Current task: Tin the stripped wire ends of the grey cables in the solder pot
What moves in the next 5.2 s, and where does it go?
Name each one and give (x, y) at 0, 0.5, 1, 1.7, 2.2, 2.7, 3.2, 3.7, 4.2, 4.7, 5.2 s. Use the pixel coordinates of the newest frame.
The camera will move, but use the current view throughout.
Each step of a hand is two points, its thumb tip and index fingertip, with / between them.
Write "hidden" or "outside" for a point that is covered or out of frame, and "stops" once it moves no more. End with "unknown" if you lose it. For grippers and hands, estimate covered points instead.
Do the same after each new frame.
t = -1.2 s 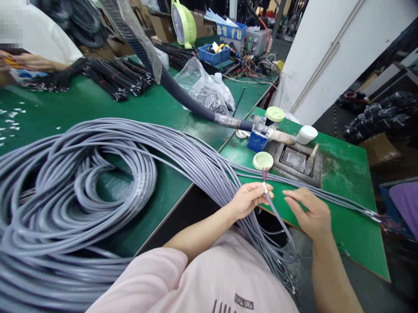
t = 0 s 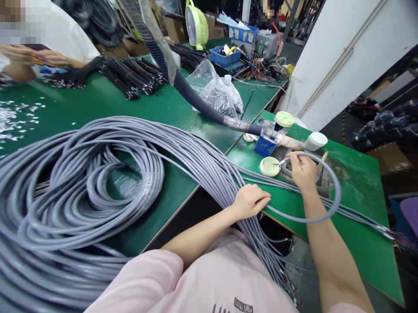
grey cable with stripped wire ends: (333, 176) (317, 169) (314, 167) (342, 165) (348, 169) (342, 165) (318, 208) (289, 233) (287, 237) stops
left hand: (269, 201)/(271, 198) (271, 202)/(272, 199) (270, 202)/(271, 199) (268, 201)/(271, 197) (266, 200)/(271, 196) (266, 200)/(271, 197) (274, 198)/(276, 197) (282, 205)/(285, 216) (287, 212)/(288, 222) stops
right hand: (293, 155)/(287, 156) (280, 153)/(280, 160) (277, 151)/(278, 159) (303, 147)/(299, 154) (323, 152)/(319, 157) (319, 152)/(315, 159) (297, 194)/(293, 182) (295, 225)/(288, 216) (280, 230)/(280, 244) (281, 233)/(277, 246) (280, 234)/(277, 247)

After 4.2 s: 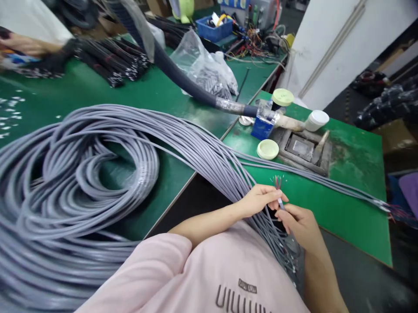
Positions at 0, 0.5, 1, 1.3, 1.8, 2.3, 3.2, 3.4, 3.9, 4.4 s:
grey cable with stripped wire ends: (285, 216) (284, 219) (283, 217) (283, 217) (283, 216) (293, 216) (293, 214) (295, 212) (308, 210) (334, 199)
left hand: (285, 192)/(286, 202) (285, 195)/(284, 204) (284, 193)/(284, 203) (282, 191)/(285, 202) (279, 185)/(273, 186) (284, 191)/(276, 191) (279, 185)/(274, 187) (280, 185)/(274, 187) (284, 192)/(279, 193) (272, 186)/(273, 186)
right hand: (279, 210)/(279, 222) (280, 213)/(276, 225) (278, 213)/(276, 225) (278, 213)/(276, 224) (277, 212)/(275, 223) (279, 196)/(278, 195) (278, 187)/(279, 190) (278, 187)/(280, 190) (295, 174)/(295, 175) (314, 154)/(316, 157)

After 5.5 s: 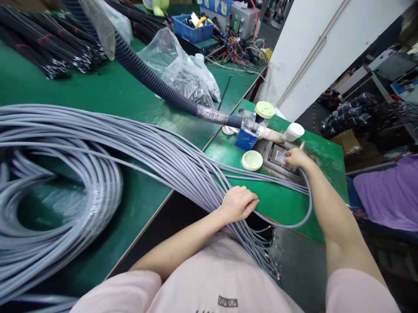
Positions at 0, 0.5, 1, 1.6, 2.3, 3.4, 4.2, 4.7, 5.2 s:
grey cable with stripped wire ends: (310, 198) (325, 212) hidden hidden hidden hidden hidden hidden hidden
grey cable with stripped wire ends: hidden hidden hidden (294, 201) (312, 238) (283, 245) (278, 241) (276, 241) (282, 252)
left hand: (257, 202)/(255, 200) (257, 201)/(256, 199) (258, 190)/(256, 179) (266, 194)/(265, 186) (283, 218)/(283, 211) (279, 213)/(277, 206) (273, 203)/(271, 200) (275, 200)/(271, 197) (276, 208)/(276, 206)
right hand: (287, 161)/(287, 163) (314, 172)/(312, 170) unknown

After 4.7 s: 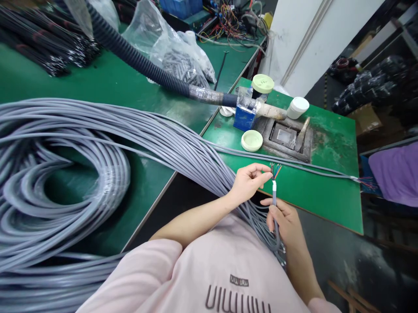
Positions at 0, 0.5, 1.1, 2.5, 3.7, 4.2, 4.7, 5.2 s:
grey cable with stripped wire ends: (275, 213) (281, 222) (290, 231) (296, 174) (318, 167) (318, 166) (320, 166) (322, 166)
left hand: (273, 173)/(270, 173) (274, 182)/(274, 181) (281, 196)/(280, 196) (262, 184)/(263, 183) (251, 169)/(252, 168) stops
right hand: (269, 205)/(261, 202) (274, 201)/(263, 199) (288, 196)/(281, 194) (257, 138)/(259, 142) (293, 134)/(295, 134) stops

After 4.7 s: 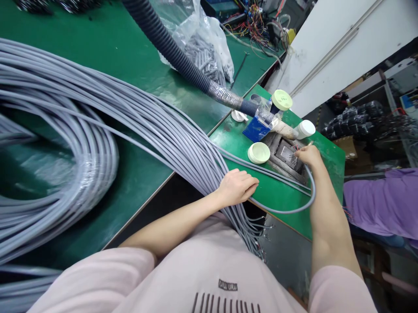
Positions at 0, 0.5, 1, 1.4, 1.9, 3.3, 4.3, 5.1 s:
grey cable with stripped wire ends: (313, 190) (315, 190) (300, 228) (291, 239) (287, 237) (263, 247) (262, 237) (310, 221)
left hand: (257, 185)/(257, 183) (257, 185)/(257, 183) (272, 190)/(271, 182) (285, 195)/(281, 190) (282, 201)/(281, 193) (277, 229)/(278, 234) (265, 207)/(269, 210) (263, 191)/(266, 187)
right hand: (295, 154)/(297, 155) (297, 154)/(299, 156) (290, 183)/(290, 191) (286, 196)/(284, 202) (286, 211)/(288, 193) (284, 201)/(284, 205) (279, 204)/(279, 203) (289, 197)/(288, 187)

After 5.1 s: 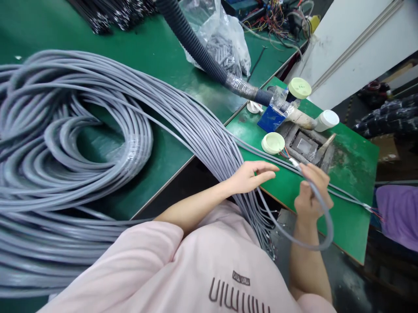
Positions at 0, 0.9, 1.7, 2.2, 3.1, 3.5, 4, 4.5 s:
grey cable with stripped wire ends: (324, 205) (332, 142) (365, 148) (361, 148) (304, 221) (303, 223) (301, 225) (300, 230)
left hand: (275, 174)/(278, 173) (262, 164)/(263, 162) (261, 165)/(263, 163) (261, 164)/(263, 162) (292, 190)/(290, 197) (293, 188)/(287, 196) (290, 193)/(290, 196) (286, 192)/(288, 197)
right hand: (302, 182)/(301, 170) (290, 129)/(287, 130) (333, 136)/(331, 138) (331, 137)/(327, 138) (297, 212)/(295, 201) (296, 209)/(293, 199) (290, 214)/(290, 206) (286, 214)/(285, 207)

